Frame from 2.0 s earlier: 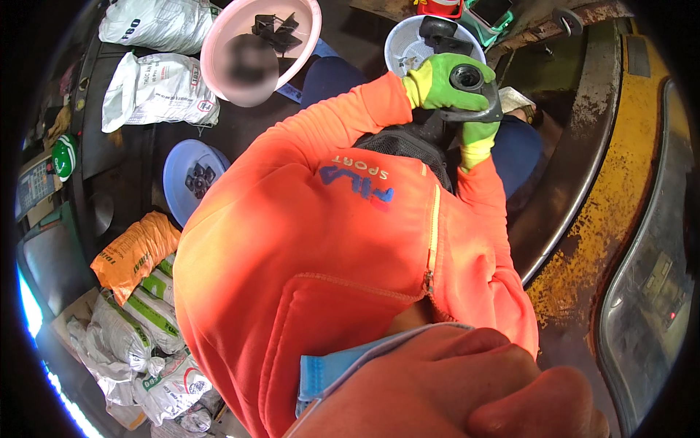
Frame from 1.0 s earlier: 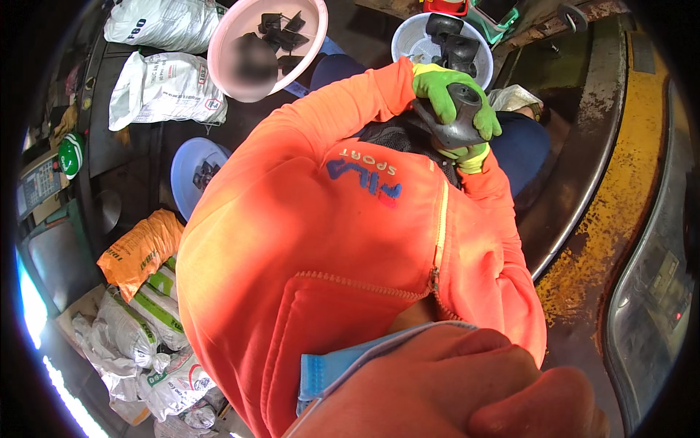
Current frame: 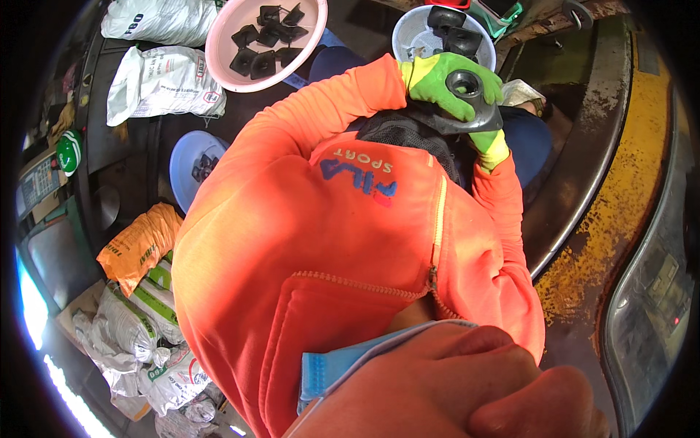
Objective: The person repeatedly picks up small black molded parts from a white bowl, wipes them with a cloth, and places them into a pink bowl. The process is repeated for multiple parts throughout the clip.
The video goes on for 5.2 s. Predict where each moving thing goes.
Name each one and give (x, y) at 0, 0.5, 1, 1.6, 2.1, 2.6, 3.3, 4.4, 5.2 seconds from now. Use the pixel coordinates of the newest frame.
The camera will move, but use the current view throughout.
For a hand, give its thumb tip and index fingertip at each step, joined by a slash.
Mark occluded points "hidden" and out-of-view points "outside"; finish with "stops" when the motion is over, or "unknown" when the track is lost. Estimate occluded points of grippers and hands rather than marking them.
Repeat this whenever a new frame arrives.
black molded horn-shaped part: (465, 100) (424, 23) (432, 37) (465, 64) (433, 59) (431, 67) (446, 39) (462, 67) (440, 54)
green and black trimming knife: hidden (477, 117) (476, 117) (483, 101) (483, 74) (469, 75) (462, 77) hidden (472, 81)
left hand: (466, 118)/(488, 103) (459, 40)/(461, 30) (438, 33)/(452, 38) (468, 72)/(464, 47) (415, 27)/(454, 39) (430, 42)/(457, 44) (442, 44)/(454, 1) (400, 50)/(449, 12) (425, 44)/(456, 22)
right hand: (450, 109)/(453, 86) (504, 89)/(485, 80) (501, 89)/(488, 81) (499, 75)/(490, 63) (483, 77)/(487, 62) (471, 81)/(469, 64) (461, 75)/(457, 63) (475, 76)/(472, 57) (474, 84)/(471, 60)

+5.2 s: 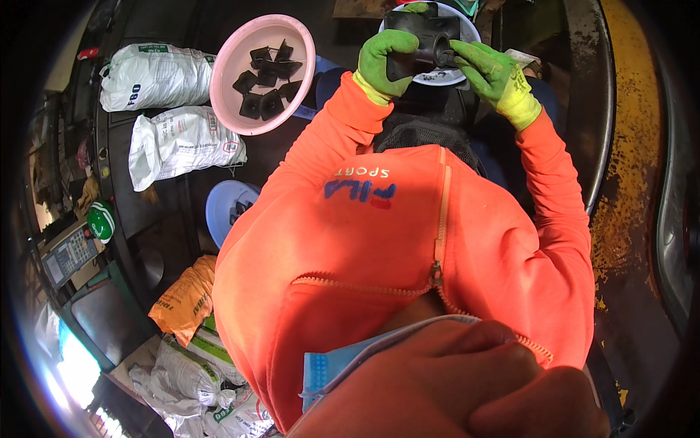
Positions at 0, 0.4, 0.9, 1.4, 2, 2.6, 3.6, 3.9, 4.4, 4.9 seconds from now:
black molded horn-shaped part: (421, 46) (415, 37) (414, 29) (422, 38) (433, 40) (359, 16) (235, 79) (216, 115) (257, 181) hidden
green and black trimming knife: (459, 62) (450, 55) (444, 58) (464, 97) (482, 107) (463, 71) (467, 58) (462, 57) (480, 61) (498, 65)
left hand: (404, 42)/(424, 12) (409, 54)/(415, 8) (417, 51)/outside (432, 65)/outside (423, 61)/(425, 26) (318, 6)/outside (199, 100)/(219, 61) (192, 132)/(206, 101) (235, 188)/(234, 178) (238, 216)/(235, 209)
right hand: (463, 64)/(451, 43) (452, 64)/(447, 46) (446, 68)/(436, 57) (454, 66)/(435, 67) (472, 64)/(449, 69) (472, 42)/(465, 42) (471, 25)/(455, 35) (467, 28)/(454, 36) (488, 20)/(479, 24) (500, 38)/(493, 40)

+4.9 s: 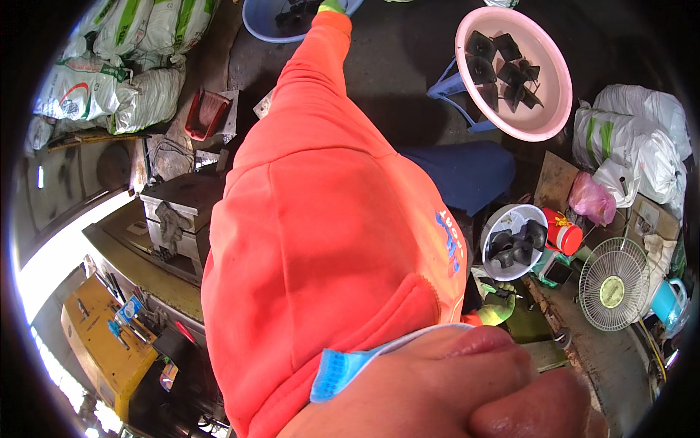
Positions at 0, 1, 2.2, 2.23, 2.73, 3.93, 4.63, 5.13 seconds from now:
black molded horn-shaped part: hidden (505, 253) (514, 301) (512, 301) (520, 303) (522, 303) (515, 296) (519, 307)
green and black trimming knife: (492, 291) (494, 302) (524, 310) (524, 311) hidden hidden hidden hidden
left hand: (340, 4)/outside (496, 260)/(510, 255) (510, 314)/(519, 307) (507, 312)/(517, 307) (511, 304)/(530, 306) (512, 300)/(536, 299) (507, 305)/(520, 308) (510, 317)/(532, 312)
right hand: (513, 298)/(511, 291) (507, 311)/(508, 304) (505, 281)/(518, 284) (503, 283)/(518, 284) (510, 277)/(524, 281) (514, 282)/(525, 285) (506, 281)/(518, 280) (517, 290)/(524, 289)

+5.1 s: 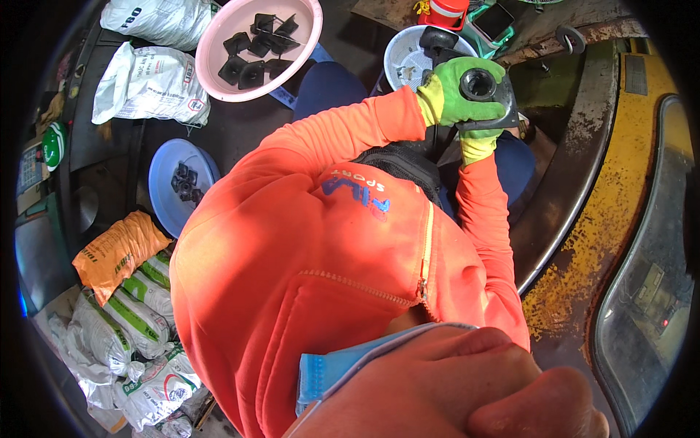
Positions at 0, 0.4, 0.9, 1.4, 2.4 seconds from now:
black molded horn-shaped part: (483, 97) (470, 106) (479, 98) (468, 103) (478, 106)
left hand: (494, 114)/(499, 78) (475, 124)/(491, 103) (489, 116)/(497, 86) (475, 121)/(491, 94) (485, 119)/(496, 94)
right hand: (468, 90)/(472, 80) (448, 116)/(456, 92) (464, 99)/(475, 85) (449, 115)/(458, 91) (456, 101)/(466, 87)

